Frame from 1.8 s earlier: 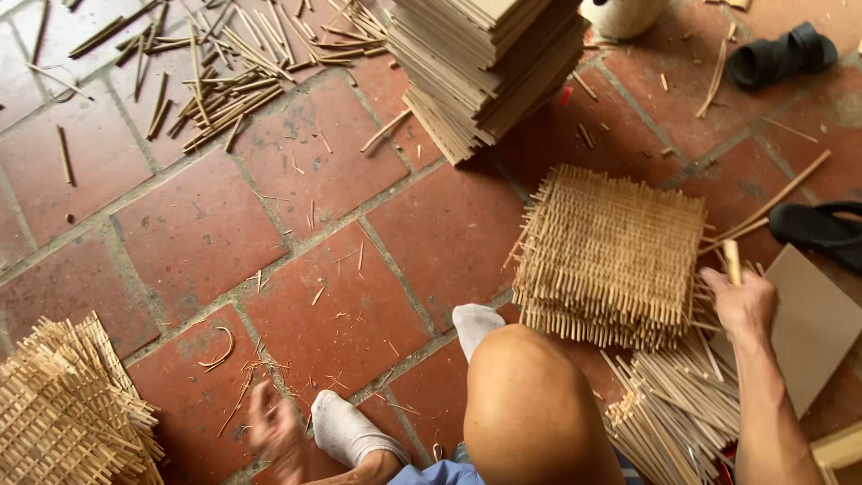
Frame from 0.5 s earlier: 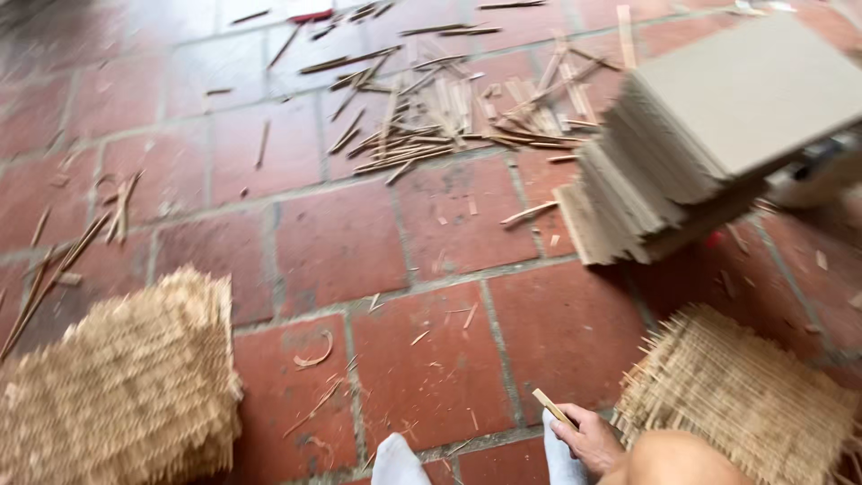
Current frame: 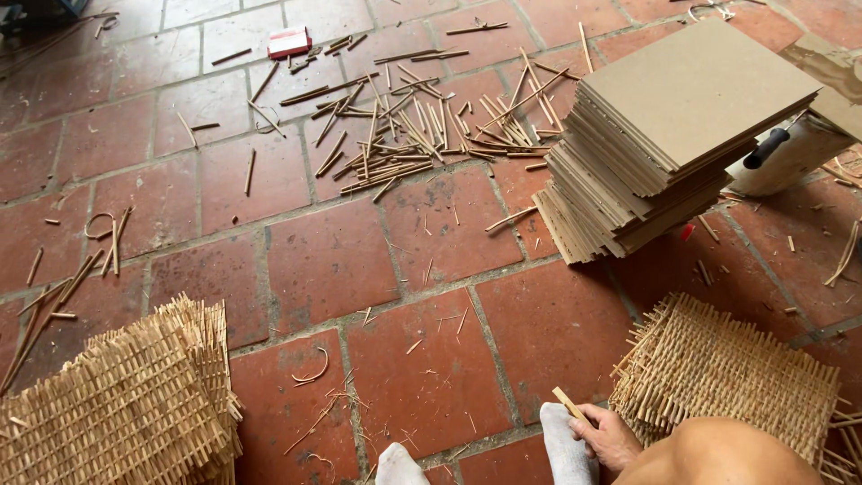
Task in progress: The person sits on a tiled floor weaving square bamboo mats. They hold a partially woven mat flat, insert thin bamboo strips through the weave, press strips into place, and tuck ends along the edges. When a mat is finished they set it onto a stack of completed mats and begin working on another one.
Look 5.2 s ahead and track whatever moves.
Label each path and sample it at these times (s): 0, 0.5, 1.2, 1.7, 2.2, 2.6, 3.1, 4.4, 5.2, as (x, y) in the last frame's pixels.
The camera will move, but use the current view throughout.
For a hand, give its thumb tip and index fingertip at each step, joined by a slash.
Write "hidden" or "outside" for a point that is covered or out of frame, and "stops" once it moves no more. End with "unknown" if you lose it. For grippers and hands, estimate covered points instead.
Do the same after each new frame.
square woven bamboo mat: (105, 415) (91, 436) (348, 347) (475, 393) (476, 398) (475, 396) (481, 394) (489, 385) (494, 381)
flat bamboo stick tool: (572, 408) (562, 403) (617, 400) (546, 312) (512, 287) (507, 290) (489, 290) (457, 285) (433, 291)
right hand: (570, 424)/(565, 418) (566, 415)/(560, 419) (612, 394)/(613, 394) (541, 303)/(546, 307) (508, 272)/(512, 277) (504, 278)/(507, 283) (488, 278)/(490, 284) (455, 278)/(456, 284) (430, 282)/(431, 289)

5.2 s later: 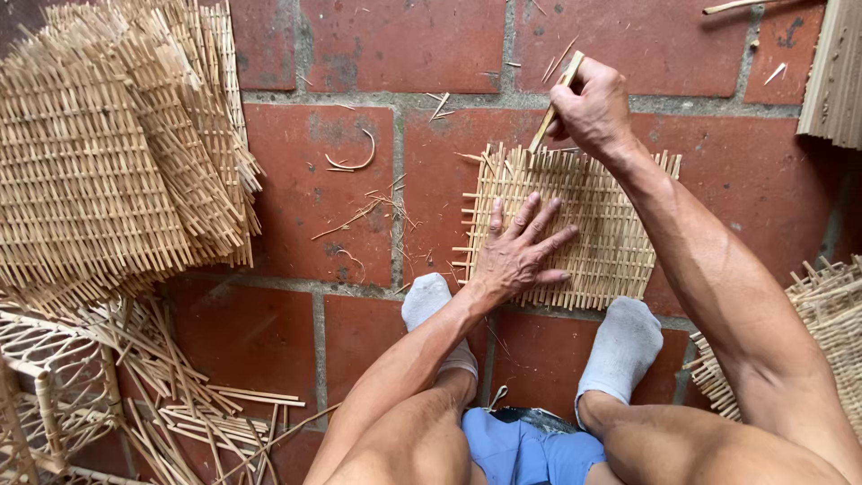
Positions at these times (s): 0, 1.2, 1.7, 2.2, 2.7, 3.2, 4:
flat bamboo stick tool: (556, 101) (514, 118) (565, 112) (552, 123) (596, 128) (687, 139) (638, 327)
left hand: (568, 281)/(576, 228) (567, 279)/(573, 229) (579, 281)/(585, 224) (577, 279)/(583, 225) (585, 279)/(588, 222) (582, 279)/(584, 220) (604, 227)/(607, 179)
right hand: (559, 84)/(555, 97) (529, 89)/(527, 97) (566, 101)/(565, 112) (566, 96)/(565, 107) (617, 99)/(615, 110) (693, 130)/(688, 138) (634, 341)/(640, 344)

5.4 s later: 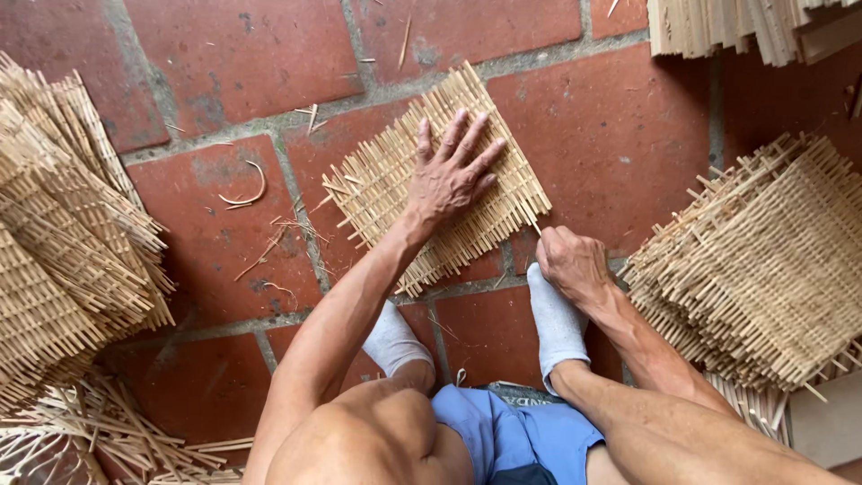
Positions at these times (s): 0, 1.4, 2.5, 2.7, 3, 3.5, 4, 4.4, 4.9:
square woven bamboo mat: (436, 178) (444, 166) (454, 158) stops
flat bamboo stick tool: (543, 238) (508, 266) (491, 269) (494, 272) (476, 277) (473, 280) (472, 276) (470, 275) (490, 266)
left hand: (497, 179)/(503, 140) (475, 202)/(474, 158) (462, 204)/(451, 155) (461, 204)/(451, 153) (459, 208)/(447, 158) (459, 208)/(449, 158) (460, 210)/(450, 156) (460, 211)/(449, 157) (457, 216)/(451, 165)
right hand: (549, 243)/(555, 252) (516, 276)/(525, 279) (491, 273)/(502, 273) (499, 284)/(506, 285) (486, 288)/(491, 289) (481, 289)/(491, 286) (478, 281)/(488, 284) (472, 278)/(483, 280) (488, 267)/(503, 275)

